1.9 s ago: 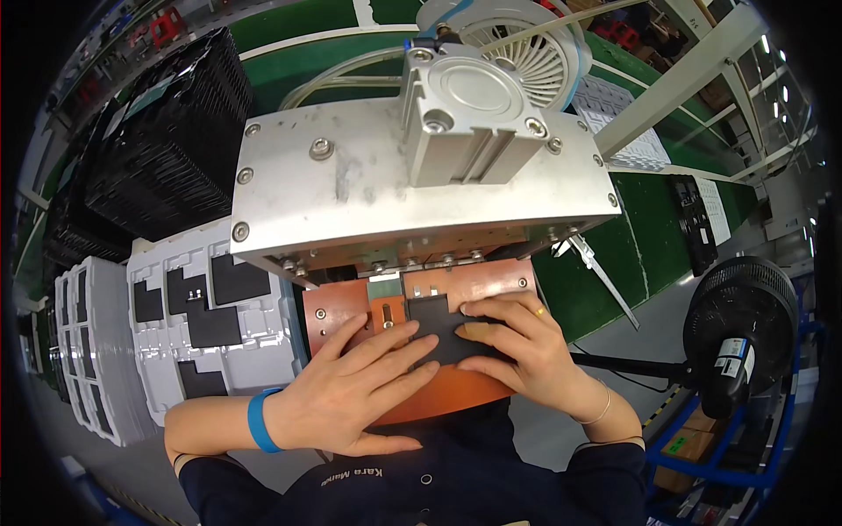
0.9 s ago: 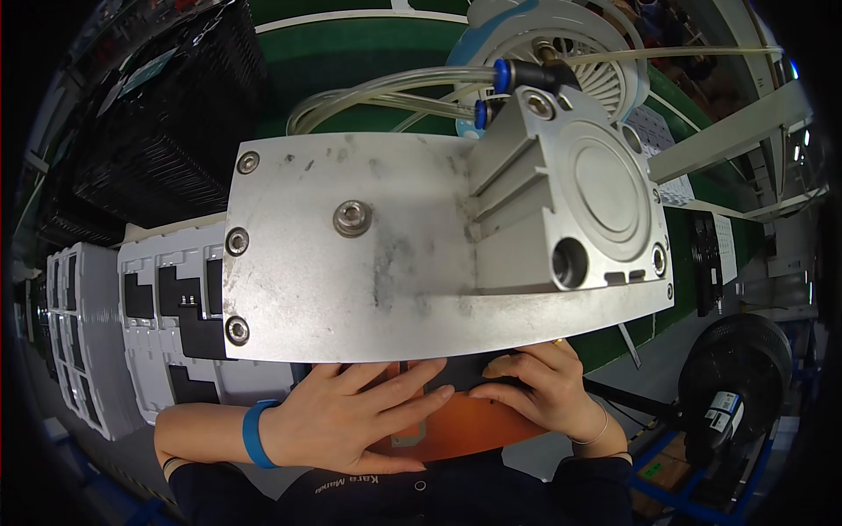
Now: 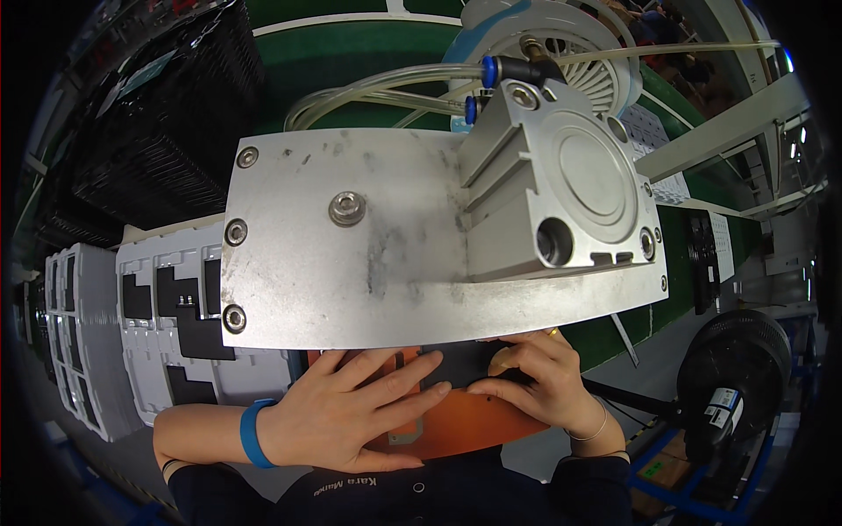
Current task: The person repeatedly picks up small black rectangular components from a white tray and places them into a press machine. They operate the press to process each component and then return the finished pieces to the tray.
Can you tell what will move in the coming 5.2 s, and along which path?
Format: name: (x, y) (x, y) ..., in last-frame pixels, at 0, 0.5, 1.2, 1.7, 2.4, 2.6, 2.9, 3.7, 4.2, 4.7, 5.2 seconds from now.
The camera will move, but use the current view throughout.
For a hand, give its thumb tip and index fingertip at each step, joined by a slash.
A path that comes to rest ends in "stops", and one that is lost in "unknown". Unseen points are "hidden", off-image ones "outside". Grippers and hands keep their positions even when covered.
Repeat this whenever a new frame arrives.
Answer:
black L-shaped component: (464, 363) (466, 366) (471, 362) (187, 376) (154, 376) (150, 387) stops
black L-shaped component: (203, 335) (203, 335) (203, 335) (203, 335) (197, 318) (212, 379) (487, 390) (449, 394) (458, 391) (456, 352) (458, 363)
left hand: (419, 460)/(439, 387) (419, 463)/(438, 389) (414, 437)/(438, 385) (163, 370)/(142, 329) (181, 389)/(162, 371) (181, 399)/(157, 378) (222, 394)/(200, 363) (421, 474)/(438, 417) (419, 471)/(438, 414) (413, 462)/(434, 387) (416, 461)/(432, 394)
right hand: (471, 391)/(498, 374) (473, 393)/(498, 374) (483, 382)/(501, 362) (316, 415)/(292, 374) (222, 325)/(216, 298) (260, 372)/(252, 354) (514, 379)/(512, 353) (458, 371)/(445, 348) (465, 368)/(457, 340) (469, 385)/(477, 353) (467, 391)/(483, 368)

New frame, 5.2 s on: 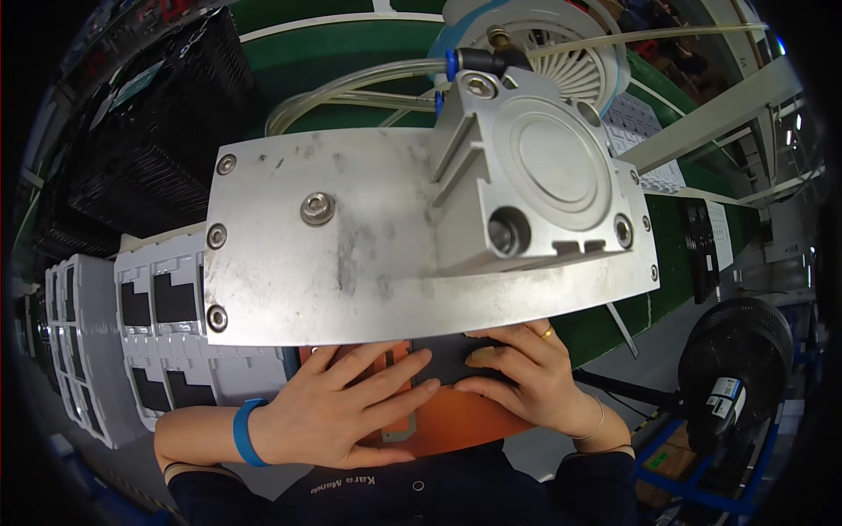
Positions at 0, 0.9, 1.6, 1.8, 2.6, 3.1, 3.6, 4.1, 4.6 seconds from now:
black L-shaped component: (450, 359) (442, 351) (455, 393) (439, 408) (333, 382) (347, 335) (369, 357) (376, 353) (371, 349)
digital caliper: (613, 310) (613, 310) (613, 310) (613, 310) (613, 310) (604, 284) (581, 399) (557, 441) (568, 464)
left hand: (412, 459)/(426, 390) (407, 451)/(425, 391) (435, 428)/(430, 418) (422, 445)/(416, 437) (402, 473)/(408, 448) (412, 412)/(410, 382) (433, 432)/(436, 413) stops
right hand: (461, 387)/(476, 363) (464, 385)/(472, 364) (484, 362)/(479, 362) (515, 340)/(510, 340) (561, 352)/(576, 341) (602, 295)/(612, 280) (559, 391)/(589, 355) (529, 407)/(554, 377) (531, 412)/(557, 386)

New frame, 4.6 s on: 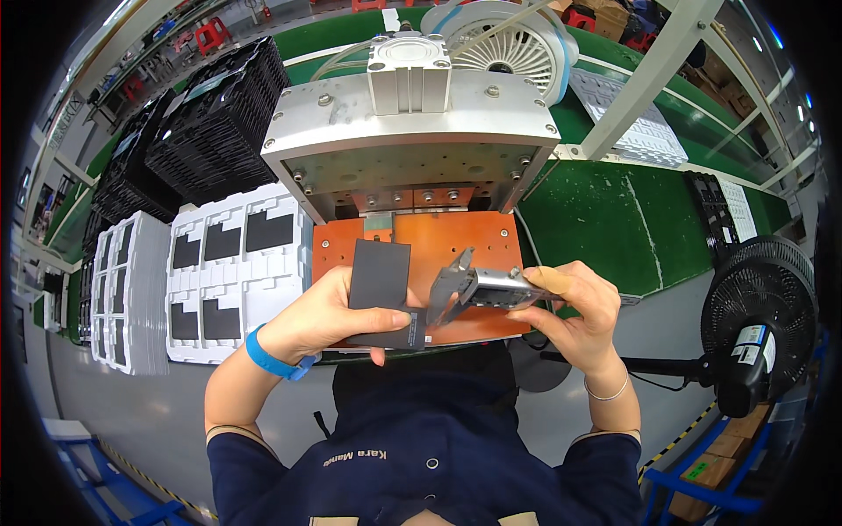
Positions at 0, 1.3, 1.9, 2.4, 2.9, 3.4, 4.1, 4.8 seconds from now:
black L-shaped component: (184, 322) (184, 322) (184, 322) (184, 322) (174, 318) (160, 330) (96, 336) (98, 339)
black L-shaped component: (383, 295) (250, 283) (304, 309) (293, 308) (288, 306) (277, 308) (123, 343) (118, 344)
white plastic tray: (232, 276) (232, 276) (232, 276) (241, 277) (233, 270) (214, 271) (116, 291) (106, 292)
digital caliper: (507, 291) (579, 277) (597, 231) (580, 229) stops
left hand: (407, 319)/(417, 310) (264, 300)/(271, 281) (296, 354)/(273, 316) (179, 292)/(179, 295) (157, 265)/(165, 276) (140, 265)/(148, 264) (98, 344)/(102, 350) (116, 314)/(107, 304)
right hand: (508, 315)/(523, 275) (587, 308)/(613, 270) (594, 231)/(606, 218) (584, 243)/(596, 225) (470, 328)/(479, 308) (476, 316)/(481, 304) (474, 313)/(476, 306) (487, 303)/(489, 299)

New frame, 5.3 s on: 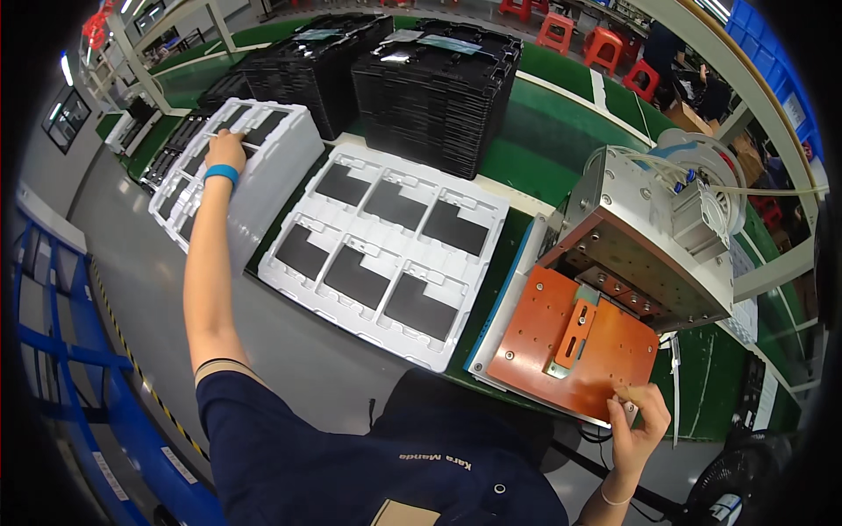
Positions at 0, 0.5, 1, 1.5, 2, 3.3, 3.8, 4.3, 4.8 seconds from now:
black L-shaped component: (455, 229) (455, 229) (446, 221) (609, 373) (583, 371) (595, 340) (589, 349) (582, 364) (584, 370)
black L-shaped component: (342, 185) (342, 185) (358, 187) (408, 231) (412, 240) stops
left hand: (236, 143)/(243, 136) (230, 143)/(240, 124) (378, 170)/(373, 167) (431, 201)/(407, 209) (526, 420)/(565, 376) (538, 409)/(573, 358) (541, 411)/(572, 363) (533, 413)/(568, 367) (532, 411)/(567, 370)
right hand: (606, 404)/(616, 395) (455, 242)/(464, 221) (462, 233)/(466, 210) (610, 381)/(622, 362) (591, 365)/(593, 342) (589, 371)/(604, 347) (585, 377)/(600, 357) (581, 381)/(597, 362) (579, 388)/(596, 357)

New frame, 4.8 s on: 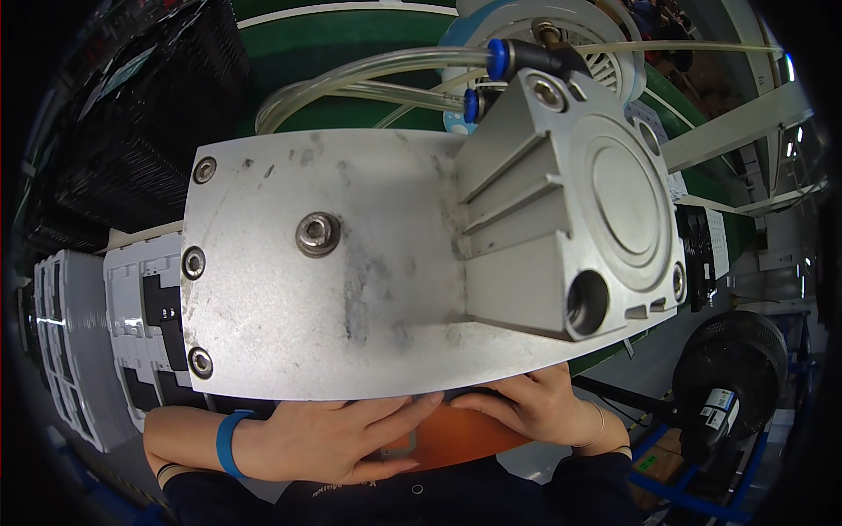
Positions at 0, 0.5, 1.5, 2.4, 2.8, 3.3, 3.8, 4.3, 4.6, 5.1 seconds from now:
black L-shaped component: (454, 393) (446, 388) (450, 380) (530, 364) (438, 454) (287, 443) (125, 284) (131, 294) (121, 323) (123, 308)
black L-shaped component: (175, 348) (175, 348) (175, 348) (175, 348) (175, 348) (175, 348) (175, 348) (175, 333) (260, 470) (452, 413)
left hand: (408, 467)/(428, 406) (409, 467)/(426, 403) (413, 461)/(427, 400) (411, 452)/(423, 423) (410, 457)/(409, 450) (265, 449)/(268, 446) (107, 288)/(111, 284) (161, 314)/(145, 281) (150, 340)/(132, 303) (403, 482)/(425, 425)
right hand: (460, 408)/(464, 370) (457, 401)/(470, 382) (457, 402)/(475, 382) (534, 374)/(556, 354) (489, 368)/(495, 342) (508, 328)/(522, 294) (237, 373)/(224, 351) (204, 331)/(202, 302) (332, 437)/(312, 407) (466, 376)/(466, 366)

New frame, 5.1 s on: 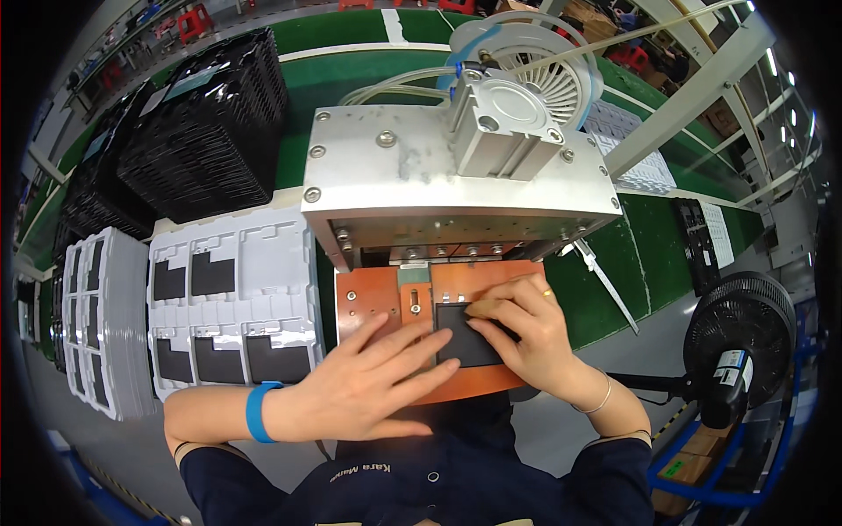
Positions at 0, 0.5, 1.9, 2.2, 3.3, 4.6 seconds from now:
black L-shaped component: (466, 337) (457, 333) (463, 311) (467, 320) (488, 315) (242, 283)
right hand: (477, 323)/(476, 309) (472, 325)/(453, 297) (475, 348)/(480, 318) (475, 350)/(481, 316) (495, 331)/(498, 284) (241, 286)/(243, 271)

